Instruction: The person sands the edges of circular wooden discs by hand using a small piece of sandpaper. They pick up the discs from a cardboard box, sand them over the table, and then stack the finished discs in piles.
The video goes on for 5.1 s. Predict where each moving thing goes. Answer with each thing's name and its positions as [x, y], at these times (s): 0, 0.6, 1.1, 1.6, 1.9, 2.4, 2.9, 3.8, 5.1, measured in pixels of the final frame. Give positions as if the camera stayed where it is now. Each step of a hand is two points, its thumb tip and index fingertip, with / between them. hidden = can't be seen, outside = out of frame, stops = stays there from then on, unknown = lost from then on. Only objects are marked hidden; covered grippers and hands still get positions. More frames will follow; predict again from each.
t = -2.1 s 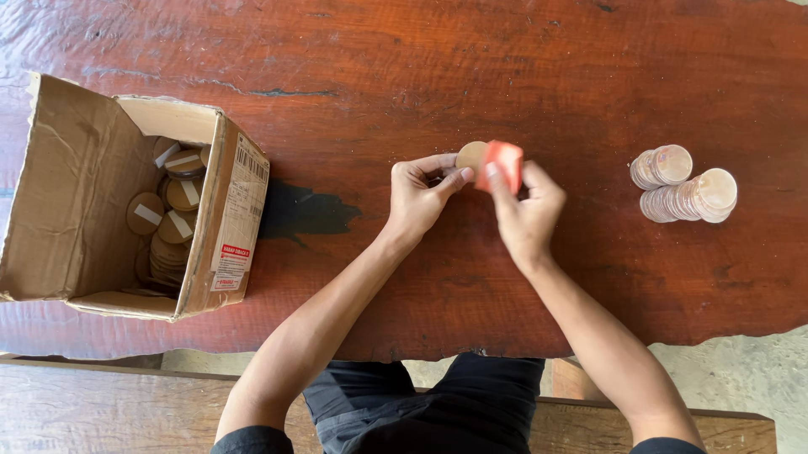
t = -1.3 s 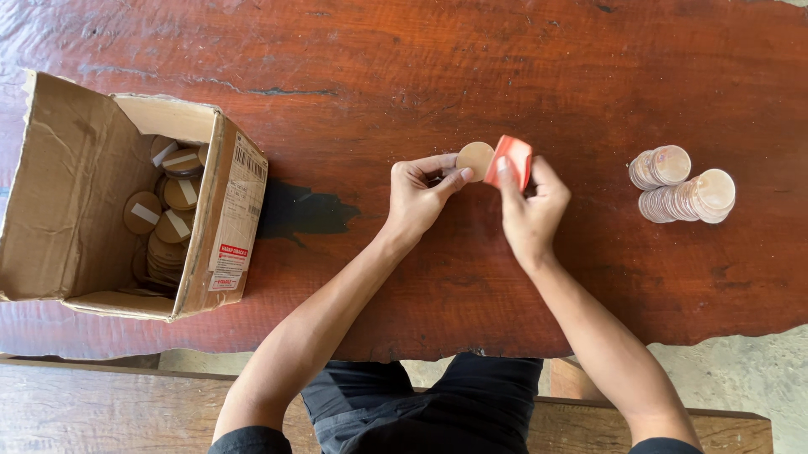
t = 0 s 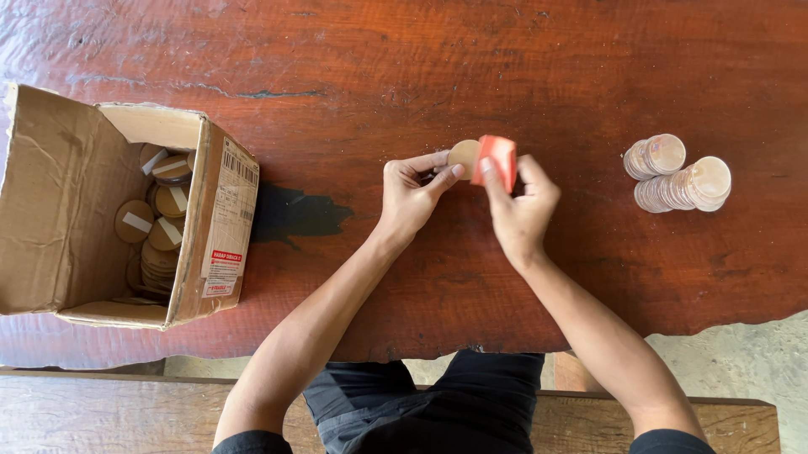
folded orange sandpaper: [495, 161] [497, 158] [502, 156] [492, 162] [506, 154] [497, 159] [479, 168] [490, 161] [504, 153]
right hand: [486, 163]/[498, 184] [488, 161]/[501, 178] [493, 153]/[506, 175] [482, 164]/[496, 180] [497, 151]/[509, 174] [487, 158]/[503, 173] [470, 169]/[486, 183] [481, 162]/[497, 175] [498, 153]/[510, 168]

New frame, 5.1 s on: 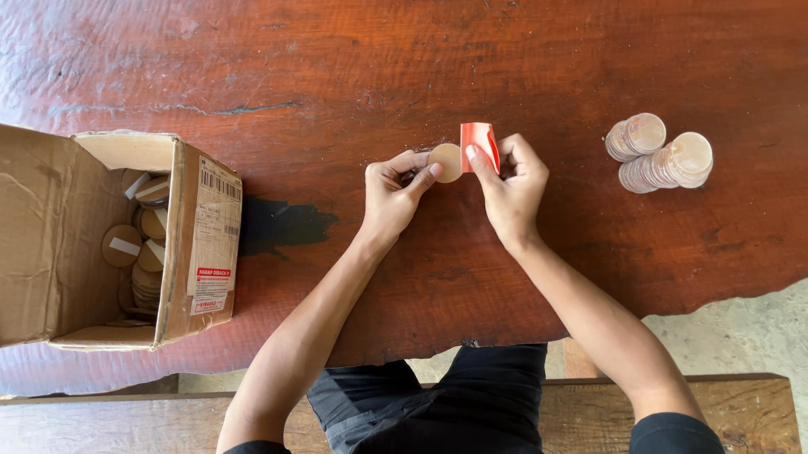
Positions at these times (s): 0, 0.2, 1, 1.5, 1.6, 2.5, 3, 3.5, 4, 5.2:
folded orange sandpaper: [478, 146] [454, 163] [452, 163] [464, 153] [475, 147] [473, 149] [454, 162] [470, 150] [475, 148] [455, 158]
round wooden disc: [446, 163] [435, 160] [434, 163] [446, 168] [448, 166] [451, 168] [447, 176] [450, 169] [451, 169] [450, 180]
right hand: [473, 147]/[486, 161] [448, 163]/[462, 175] [447, 162]/[462, 173] [459, 154]/[473, 161] [469, 147]/[484, 157] [468, 150]/[481, 160] [446, 165]/[461, 171] [466, 151]/[479, 159] [468, 147]/[481, 156] [448, 161]/[460, 162]

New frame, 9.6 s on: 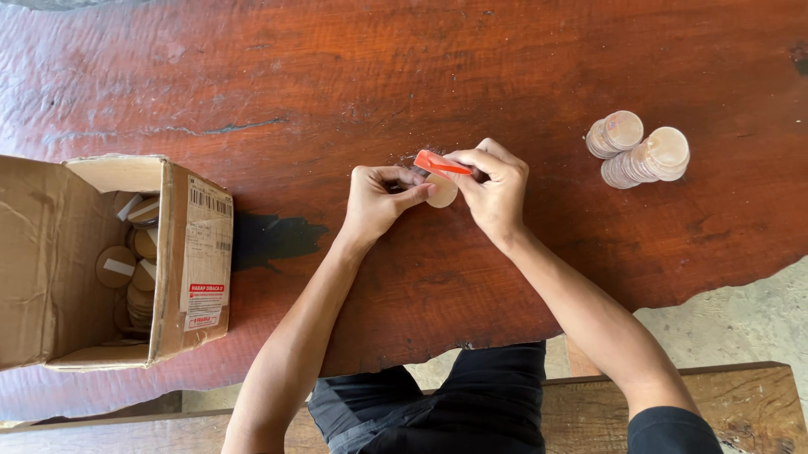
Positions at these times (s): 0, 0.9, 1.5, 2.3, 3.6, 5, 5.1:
folded orange sandpaper: [441, 164] [461, 142] [465, 144] [490, 143] [472, 142] [456, 143] [456, 143]
round wooden disc: [439, 189] [417, 142] [644, 125] [637, 139] stops
left hand: [438, 187]/[428, 184] [411, 144]/[410, 145] [632, 116]/[619, 130] [382, 186]/[389, 187] [166, 193]/[167, 183] [136, 212]/[141, 202] [126, 207]/[133, 203]
right hand: [440, 164]/[443, 157] [463, 145]/[466, 146] [467, 147]/[473, 157] [493, 147]/[501, 148] [475, 145]/[480, 147] [459, 146]/[464, 147] [459, 147]/[465, 147]

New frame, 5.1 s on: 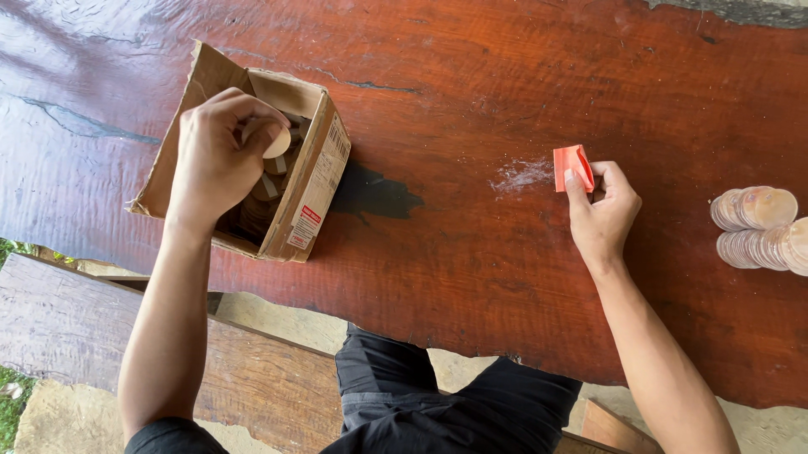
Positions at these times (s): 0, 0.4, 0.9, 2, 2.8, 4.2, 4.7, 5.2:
folded orange sandpaper: [572, 168] [576, 165] [596, 166] [587, 186] [560, 197] [589, 187] [580, 188] [562, 194]
round wooden disc: [274, 140] [288, 103] [546, 183] [555, 176] stops
left hand: [277, 125]/[284, 122] [264, 110]/[256, 76] [536, 186]/[533, 183] [546, 182]/[539, 178] [541, 180]/[532, 175] stops
right hand: [574, 172]/[579, 174] [582, 171]/[586, 175] [587, 172]/[597, 171] [577, 181]/[567, 197] [550, 189]/[549, 209] [580, 180]/[575, 206] [572, 182]/[567, 208] [552, 189]/[551, 212]

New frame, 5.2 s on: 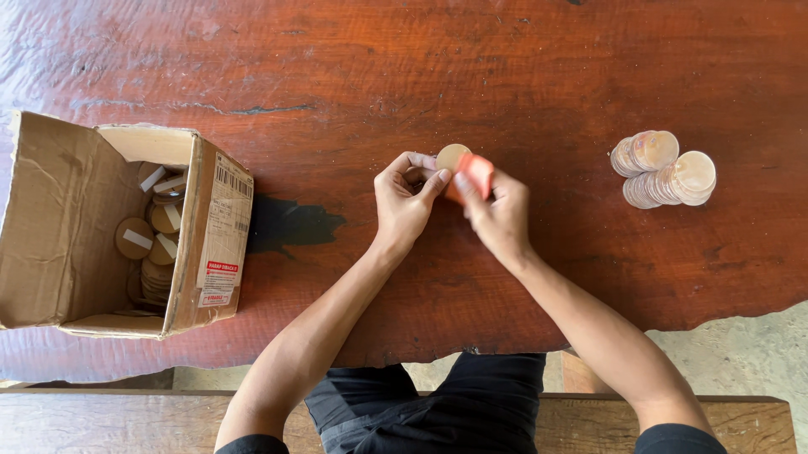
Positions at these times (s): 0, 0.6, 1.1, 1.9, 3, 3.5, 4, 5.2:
folded orange sandpaper: [471, 178] [484, 167] [494, 162] [491, 162] [469, 177] [480, 167] [494, 159] [488, 161]
right hand: [461, 175]/[466, 198] [472, 165]/[477, 193] [485, 158]/[487, 190] [481, 159]/[487, 193] [457, 174]/[470, 206] [467, 168]/[480, 196] [482, 158]/[492, 191] [476, 163]/[486, 189]

